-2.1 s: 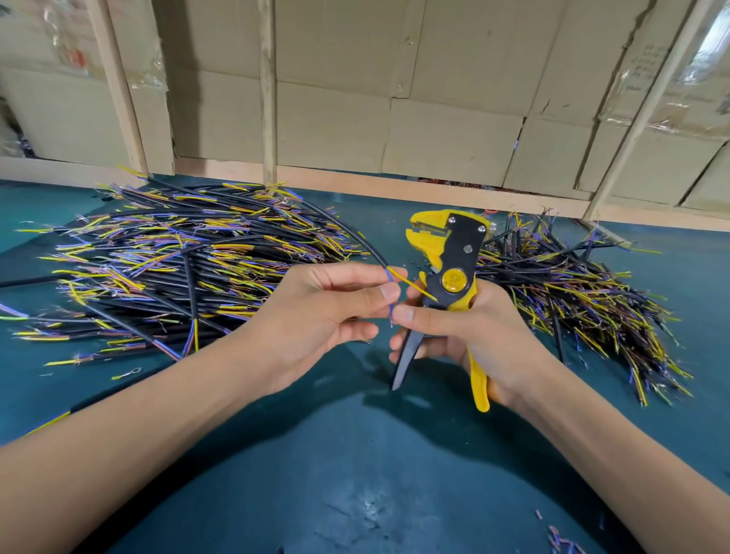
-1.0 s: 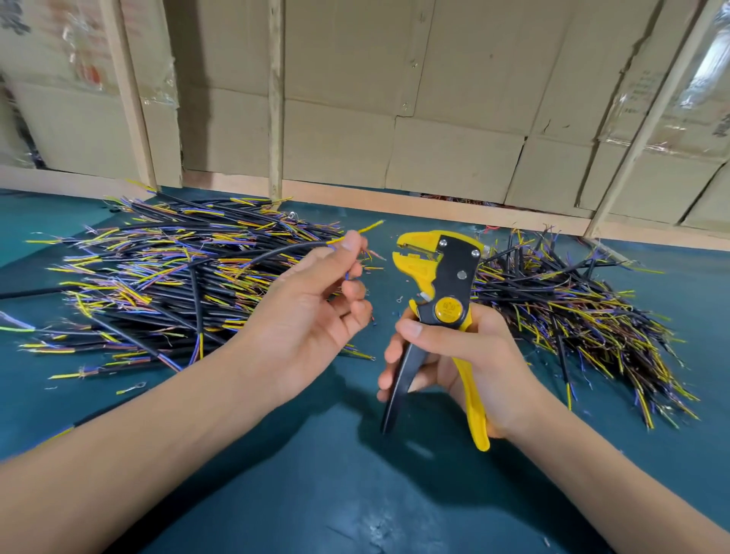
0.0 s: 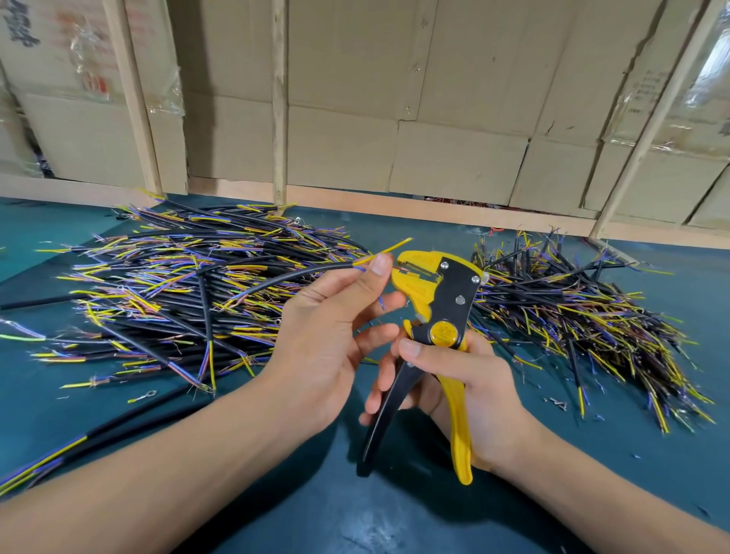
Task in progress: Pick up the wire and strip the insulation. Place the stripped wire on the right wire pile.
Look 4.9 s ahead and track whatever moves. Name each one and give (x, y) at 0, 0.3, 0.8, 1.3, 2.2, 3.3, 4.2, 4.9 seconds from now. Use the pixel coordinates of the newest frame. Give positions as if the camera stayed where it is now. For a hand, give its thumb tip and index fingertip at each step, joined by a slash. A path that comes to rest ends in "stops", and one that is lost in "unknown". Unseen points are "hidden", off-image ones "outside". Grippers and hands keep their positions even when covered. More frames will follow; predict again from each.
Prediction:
yellow and black wire stripper: (441, 336) (444, 335) (446, 331) (448, 327) (451, 330) (569, 261) (455, 320) (466, 308)
black cable with colored wire ends: (313, 270) (316, 274) (318, 258) (303, 254) (320, 266) hidden hidden hidden
black cable with colored wire ends: hidden hidden hidden hidden hidden (334, 344) (370, 279) (343, 253)
left hand: (387, 262)/(390, 270) (390, 261)/(390, 276) (377, 256)/(385, 270) (363, 245)/(369, 254) (388, 258)/(388, 255) (353, 347)/(363, 332) (341, 227)/(347, 231) (399, 305)/(388, 271)
right hand: (390, 347)/(386, 359) (392, 352)/(388, 362) (399, 353)/(402, 365) (398, 342)/(394, 352) (406, 356)/(402, 366) (533, 265)/(528, 276) (392, 357)/(398, 338) (408, 331)/(411, 316)

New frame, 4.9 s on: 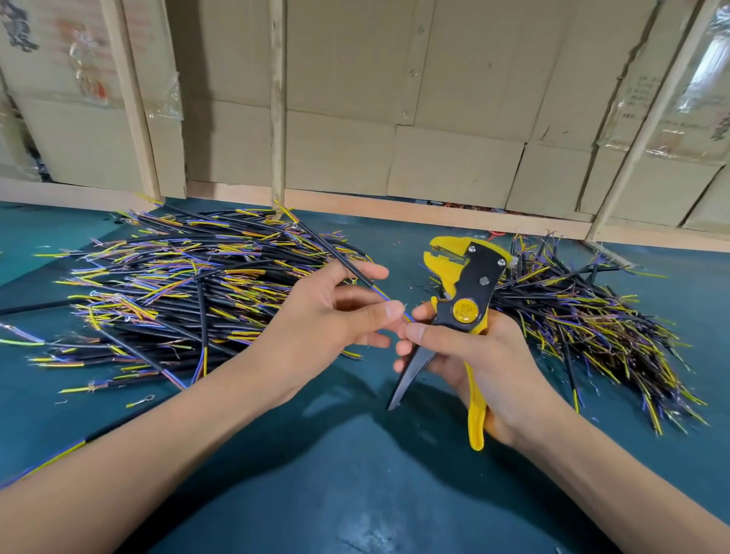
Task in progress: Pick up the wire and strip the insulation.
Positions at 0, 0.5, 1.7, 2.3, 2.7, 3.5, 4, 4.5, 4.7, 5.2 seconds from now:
yellow and black wire stripper: (462, 313) (472, 309) (520, 289) (516, 292) (513, 296) (489, 302) (482, 306) (489, 303) (482, 306) (507, 305)
black cable with colored wire ends: (340, 258) (345, 264) (373, 343) (376, 331) (380, 335) (376, 344) (366, 368) (363, 349) (362, 342) (399, 300)
left hand: (396, 310)/(385, 276) (393, 302)/(382, 259) (415, 319)/(411, 323) (404, 297)/(431, 301) (409, 306)/(442, 286) (411, 321)/(427, 303) (394, 335)/(409, 315) (402, 312)/(440, 295) (405, 306)/(437, 306) (407, 309)/(423, 289)
right hand: (405, 335)/(407, 321) (410, 330)/(415, 317) (449, 300)/(462, 291) (448, 306)/(455, 290) (448, 308)/(452, 295) (431, 323)/(429, 310) (418, 332)/(427, 317) (426, 321)/(433, 308) (421, 321)/(419, 313) (440, 304)/(441, 292)

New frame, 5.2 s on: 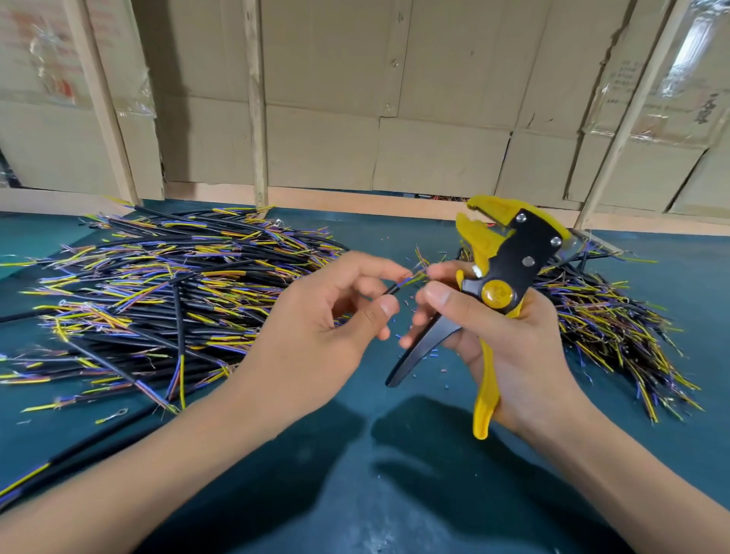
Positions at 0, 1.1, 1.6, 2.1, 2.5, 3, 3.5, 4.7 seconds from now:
yellow and black wire stripper: (494, 297) (471, 303) (472, 303) (440, 299) (441, 310) (439, 321) (438, 325) (468, 291)
black cable with colored wire ends: (382, 297) (358, 349) (338, 329) (335, 249) (344, 243) (352, 251) (357, 249) (306, 278)
left hand: (390, 305)/(407, 284) (379, 290)/(399, 296) (367, 261)/(387, 244) (340, 245)/(338, 219) (345, 235)/(332, 206) (364, 250)/(335, 214) (365, 254)/(337, 237) (350, 252)/(334, 223)
right hand: (425, 299)/(425, 287) (403, 316)/(409, 296) (420, 310)/(406, 310) (419, 282)/(365, 290) (408, 306)/(369, 343) (400, 324)/(382, 350) (398, 336)/(397, 362) (426, 307)/(401, 328)

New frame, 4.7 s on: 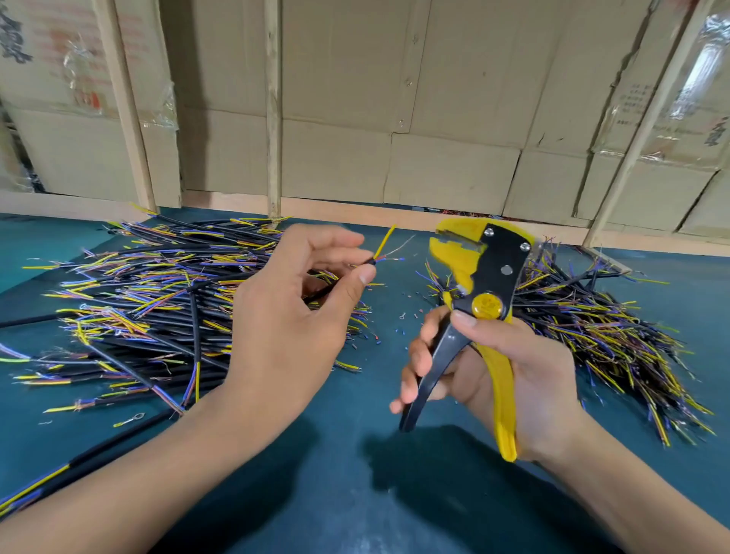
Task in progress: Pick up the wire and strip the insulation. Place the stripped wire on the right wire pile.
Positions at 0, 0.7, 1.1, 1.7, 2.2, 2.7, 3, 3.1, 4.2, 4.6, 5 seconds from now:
yellow and black wire stripper: (484, 310) (449, 333) (443, 342) (441, 341) (447, 348) (477, 312) (478, 302) (482, 303) (652, 301) (516, 293) (471, 312)
black cable with colored wire ends: (325, 291) (330, 296) (332, 300) (347, 289) (342, 299) (340, 277) (376, 309) (378, 313) hidden hidden hidden
left hand: (368, 268)/(355, 240) (376, 277)/(364, 247) (376, 288)/(374, 268) (358, 282)/(366, 257) (367, 293)/(376, 262) (359, 274)/(363, 240) (403, 326)/(434, 314) (407, 335)/(439, 319) (273, 282)/(283, 271) (373, 266)/(393, 257) (343, 250)/(357, 243)
right hand: (442, 324)/(416, 343) (410, 353)/(391, 372) (408, 368)/(389, 384) (388, 338)/(376, 382) (393, 357)/(392, 397) (436, 306)/(408, 338) (427, 328)/(407, 323) (427, 344)/(412, 327) (654, 258)/(659, 253) (443, 314)/(454, 303) (409, 358)/(412, 339)

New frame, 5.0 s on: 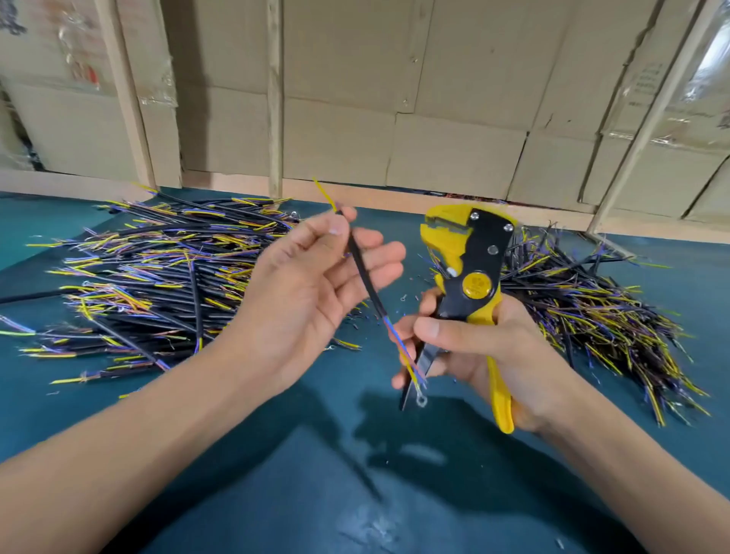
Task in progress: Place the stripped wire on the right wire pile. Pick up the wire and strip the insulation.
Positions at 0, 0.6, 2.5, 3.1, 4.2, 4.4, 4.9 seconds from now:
yellow and black wire stripper: (473, 289) (488, 279) (481, 292) (480, 299) (484, 265) (486, 265) (516, 252)
black cable with ring terminal: (367, 282) (372, 324) hidden hidden hidden hidden hidden
black cable with colored wire ends: hidden hidden hidden hidden (375, 307) (383, 268) (386, 273)
left hand: (346, 227)/(360, 220) (384, 264)/(401, 246) (240, 275)/(238, 230) (247, 282)/(233, 249) (360, 318)/(357, 313) (356, 281)/(364, 273) (365, 275)/(366, 268)
right hand: (410, 333)/(414, 315) (433, 293)/(429, 296) (420, 310)/(436, 305) (431, 312)/(431, 309) (441, 262)/(435, 273) (441, 254)/(428, 267) (454, 252)/(456, 247)

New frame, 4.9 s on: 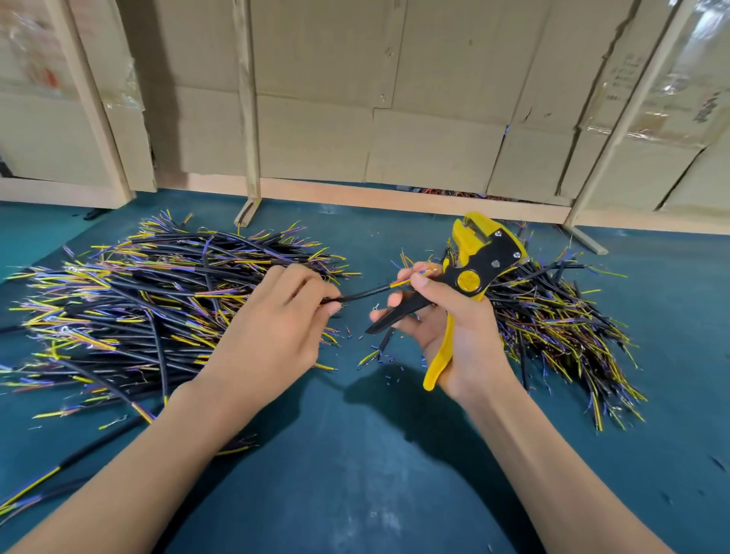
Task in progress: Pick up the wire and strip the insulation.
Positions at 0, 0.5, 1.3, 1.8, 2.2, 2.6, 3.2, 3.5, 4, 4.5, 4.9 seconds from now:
yellow and black wire stripper: (467, 283) (441, 292) (433, 291) (437, 291) (403, 323) (400, 327) (392, 326) (397, 313) (418, 303) (394, 314) (383, 329)
black cable with colored wire ends: (348, 298) (329, 331) (317, 322) (312, 323) (272, 349) (267, 352) (274, 351) (271, 350) (289, 356) (277, 358) (249, 357)
left hand: (327, 302)/(329, 294) (365, 314)/(370, 302) (350, 295)/(354, 303) (346, 294)/(348, 300) (315, 286)/(314, 303) (317, 282)/(313, 294) (313, 267)/(324, 258) (315, 270)/(320, 279) (339, 288)/(340, 290) (335, 281)/(326, 280) (312, 269)/(301, 266)
right hand: (409, 282)/(411, 277) (382, 299)/(386, 291) (380, 290)/(379, 294) (386, 289)/(377, 305) (365, 350)/(361, 357) (359, 346)/(364, 358) (351, 344)/(359, 358) (353, 318)/(348, 334) (360, 318)/(369, 299) (342, 334)/(339, 326) (338, 357)/(334, 357)

